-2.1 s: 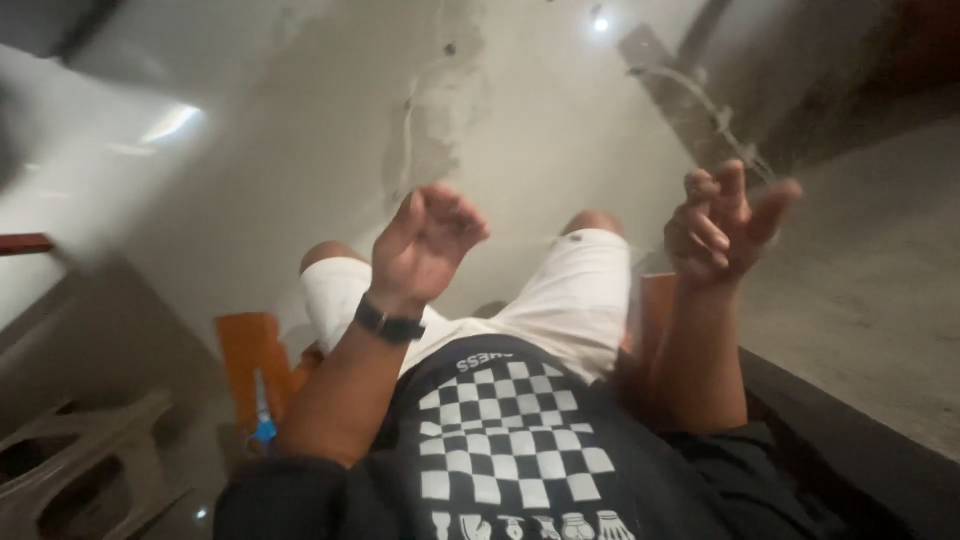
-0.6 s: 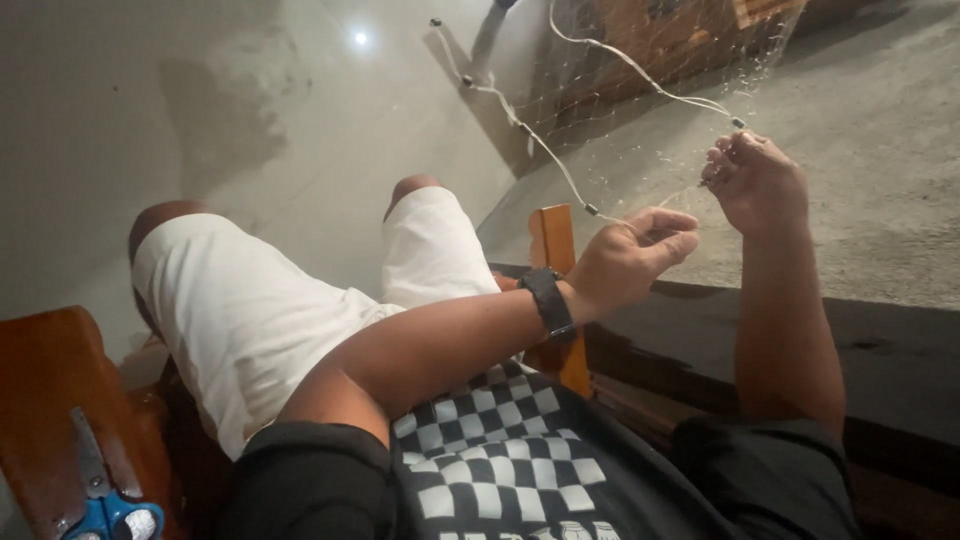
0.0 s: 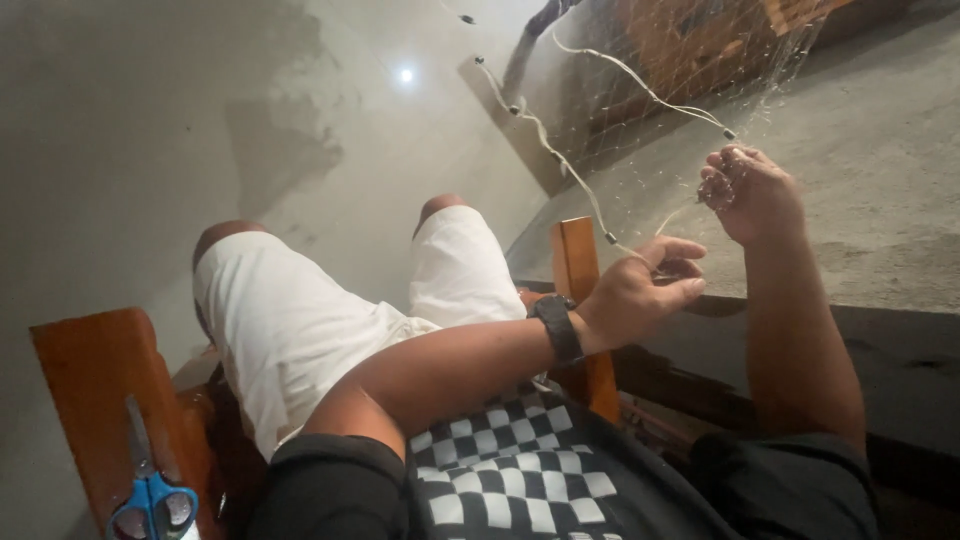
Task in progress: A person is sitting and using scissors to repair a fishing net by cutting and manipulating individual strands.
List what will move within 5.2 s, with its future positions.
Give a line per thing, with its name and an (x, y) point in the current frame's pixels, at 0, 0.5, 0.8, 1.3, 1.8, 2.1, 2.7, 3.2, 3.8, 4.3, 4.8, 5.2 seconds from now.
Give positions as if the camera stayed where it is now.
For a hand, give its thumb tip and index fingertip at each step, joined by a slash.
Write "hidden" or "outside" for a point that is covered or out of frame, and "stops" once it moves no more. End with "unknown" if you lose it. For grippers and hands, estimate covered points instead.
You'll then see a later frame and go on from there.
clear fishing net with weighted cord: (645, 127) (624, 126) (581, 124) (498, 135) (459, 144) (471, 140) (491, 106) (498, 87) (679, 97) (645, 120) (680, 95) (620, 129)
blue netting needle: hidden hidden hidden hidden hidden hidden hidden hidden hidden (746, 357) (837, 130) (926, 103)
left hand: (701, 287)/(704, 256) (599, 257)/(599, 223) (546, 249)/(539, 205) (448, 303)/(427, 231) (398, 370)/(368, 274) (407, 414)/(380, 310) (346, 354)/(332, 265) (359, 293)/(350, 224) (761, 539)/(760, 491) (734, 327)/(784, 310) (816, 170)/(858, 135) (898, 89)/(931, 62)
right hand: (734, 158)/(731, 158) (697, 181)/(692, 177) (657, 170)/(651, 166) (562, 158)/(558, 151) (495, 155)/(483, 161) (529, 141)/(494, 149) (565, 180)/(563, 176) (593, 196)/(597, 182) (680, 186)/(694, 171) (719, 196)/(729, 191) (683, 185)/(690, 163) (653, 165)/(653, 144)

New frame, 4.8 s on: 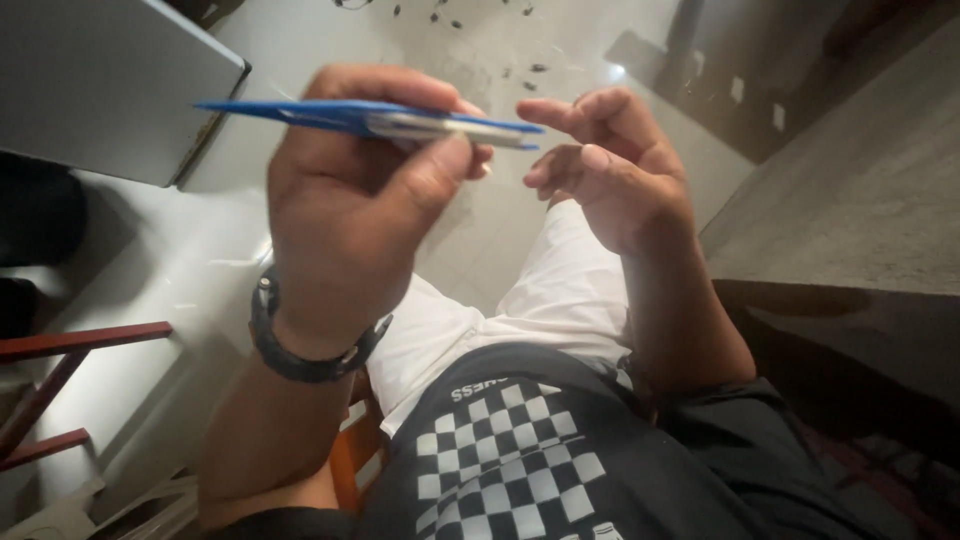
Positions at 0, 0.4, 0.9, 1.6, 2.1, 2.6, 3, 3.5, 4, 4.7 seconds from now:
clear fishing net with weighted cord: (518, 67) (486, 122) (519, 74) (489, 93) (510, 94) (532, 94) (523, 103) (528, 88) (489, 74) (447, 43)
blue netting needle: (375, 121) (524, 23) hidden hidden hidden (519, 222) (530, 217) (466, 169) (387, 147) (425, 113)
left hand: (464, 146)/(441, 105) (435, 44)/(388, 23) (381, 28)/(313, 32) (306, 33)/(221, 72) (289, 10)/(195, 84) (547, 192)/(538, 166) (542, 190)/(556, 189) (491, 175)/(485, 165) (444, 146)/(440, 155) (470, 115)/(452, 133)
right hand: (581, 156)/(581, 129) (553, 142)/(547, 119) (572, 115)/(561, 111) (640, 106)/(528, 133) (596, 146)/(556, 132) (587, 149)/(565, 152) (589, 154)/(570, 155) (590, 131)/(581, 112) (545, 124)/(520, 98) (515, 130)/(514, 128)

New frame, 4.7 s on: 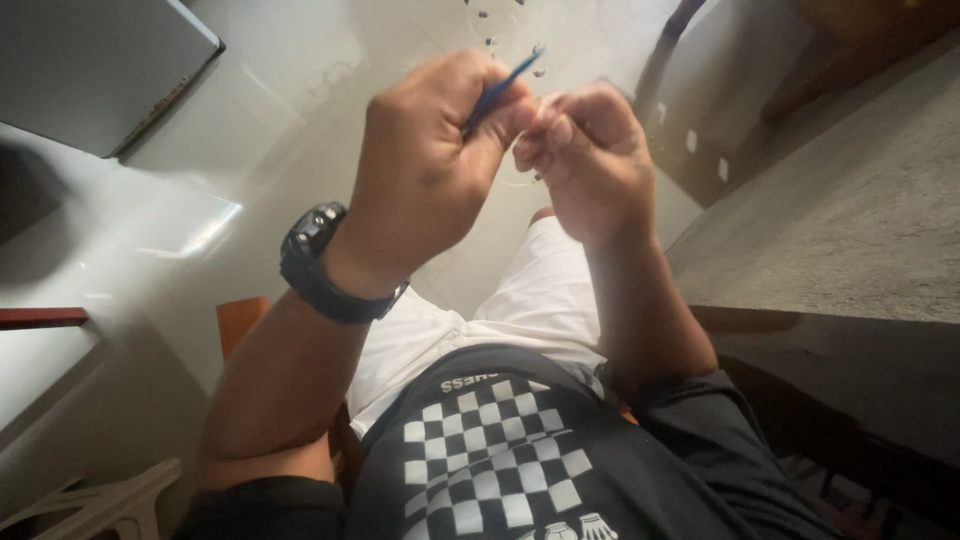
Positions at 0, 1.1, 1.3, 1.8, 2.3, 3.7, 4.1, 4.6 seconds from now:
clear fishing net with weighted cord: (518, 37) (499, 97) (495, 98) (530, 96) (513, 87) (535, 65) (437, 29) outside
blue netting needle: (492, 96) (525, 245) (547, 278) (582, 290) (544, 146) (553, 118) (589, 146) (635, 182)
left hand: (534, 103)/(514, 118) (526, 259)/(527, 249) (535, 266)/(552, 258) (560, 275)/(573, 267) (590, 151)/(591, 150) (485, 128)/(540, 87) (629, 39)/(628, 59) (614, 153)/(697, 101)
right hand: (557, 128)/(556, 126) (579, 141)/(581, 140) (573, 147)/(578, 147) (618, 158)/(607, 155) (601, 169)/(592, 164) (629, 125)/(627, 131) (652, 133)/(654, 135) (651, 145)/(639, 104)

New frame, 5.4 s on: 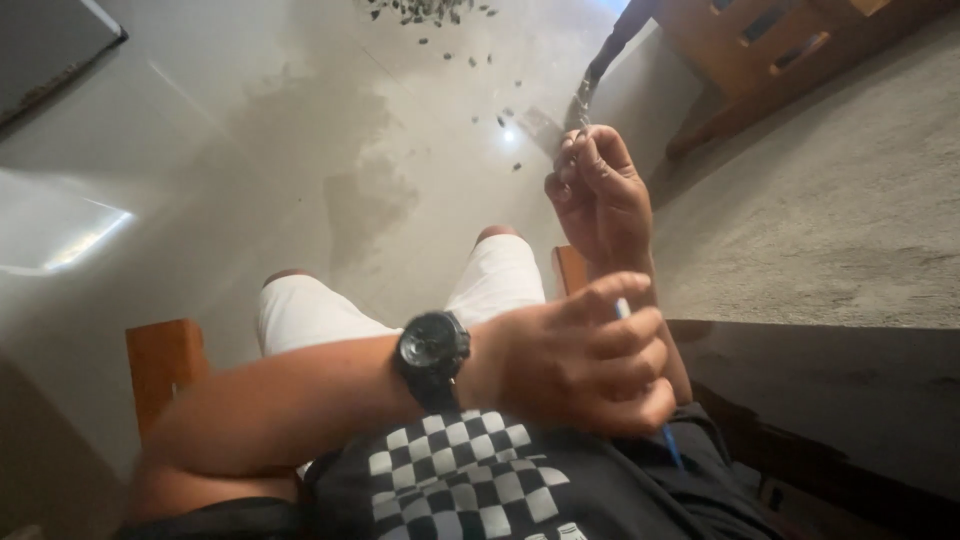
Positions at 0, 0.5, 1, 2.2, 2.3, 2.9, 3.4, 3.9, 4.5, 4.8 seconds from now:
clear fishing net with weighted cord: (502, 83) (505, 97) (504, 102) (506, 95) (502, 95) (463, 16) (454, 5) (477, 41) (474, 71) (484, 75)
blue netting needle: (648, 382) (626, 427) (518, 323) (452, 313) (442, 284) (548, 216) (641, 157) (642, 243) (643, 364) (647, 412)
left hand: (662, 362)/(661, 384) (616, 418)/(630, 404) (511, 337)/(524, 336) (451, 338)/(466, 323) (444, 310)/(454, 302) (617, 70)/(621, 91) (613, 158)/(672, 117) (678, 205)/(631, 152) (665, 345)/(642, 355) (608, 383)/(613, 394)
right hand: (584, 146)/(584, 146) (569, 154)/(568, 152) (557, 161)/(554, 156) (565, 148)/(568, 145) (571, 146)/(573, 146) (650, 153)/(650, 153) (656, 151)/(654, 150) (625, 183)/(649, 185) (584, 160)/(588, 172) (617, 146)/(611, 143)

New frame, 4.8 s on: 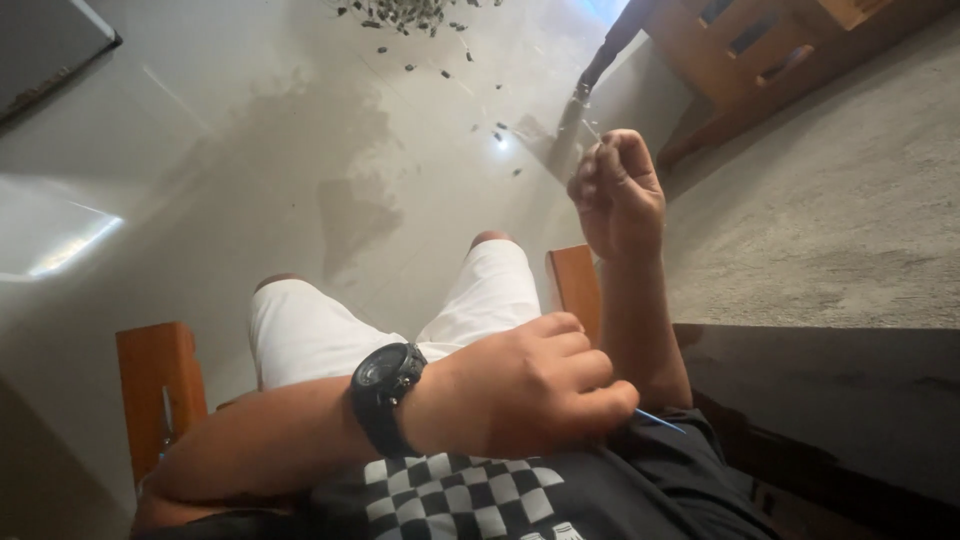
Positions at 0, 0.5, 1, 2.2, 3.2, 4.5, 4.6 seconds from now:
clear fishing net with weighted cord: (480, 83) (492, 89) (485, 87) (449, 62) (460, 101) (481, 86) (482, 86)
blue netting needle: (642, 414) (604, 414) (595, 417) (501, 107) (442, 226) (425, 217) (425, 227)
left hand: (604, 386)/(608, 397) (568, 399)/(571, 407) (551, 403)/(578, 406) (516, 131)/(512, 144) (459, 229)/(440, 247) (431, 222)/(419, 229) (434, 230)/(420, 240)
right hand: (611, 153)/(605, 150) (620, 139)/(621, 137) (586, 149)/(586, 148) (528, 164)/(526, 167) (533, 163)/(532, 159) (565, 132)/(571, 134) (567, 131)/(571, 132)

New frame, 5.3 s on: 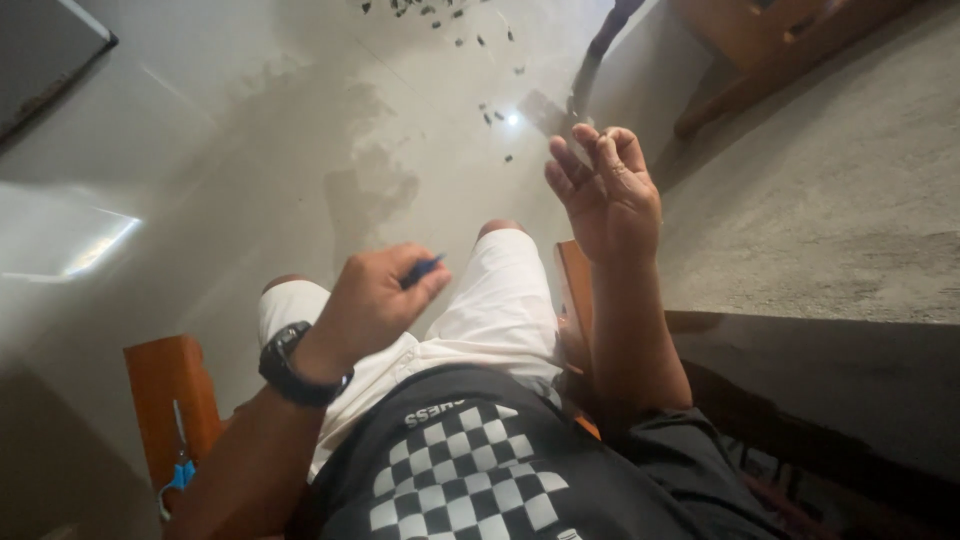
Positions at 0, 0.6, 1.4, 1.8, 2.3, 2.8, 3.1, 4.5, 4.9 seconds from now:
clear fishing net with weighted cord: (498, 83) (474, 94) (449, 108) (503, 107) (545, 100) (558, 109) (545, 113) (534, 117) (504, 125)
blue netting needle: (418, 272) (463, 312) (471, 332) (389, 312) (434, 287) (479, 262) stops
blue-handled scissors: (183, 462) (183, 462) (183, 462) (183, 462) (182, 439) (172, 507) (264, 461) hidden (214, 253)
left hand: (446, 275)/(442, 280) (476, 313)/(478, 313) (484, 335)/(495, 320) (419, 315)/(422, 285) (225, 469)/(160, 464) (209, 503)/(158, 523) (256, 469)/(261, 440) unknown
right hand: (609, 144)/(606, 137) (532, 118)/(542, 132) (517, 165)/(477, 164) (578, 150)/(557, 144) (612, 150)/(594, 148) (586, 160)/(571, 159) (576, 176)/(560, 177) (560, 179)/(539, 179) (691, 196)/(678, 200)

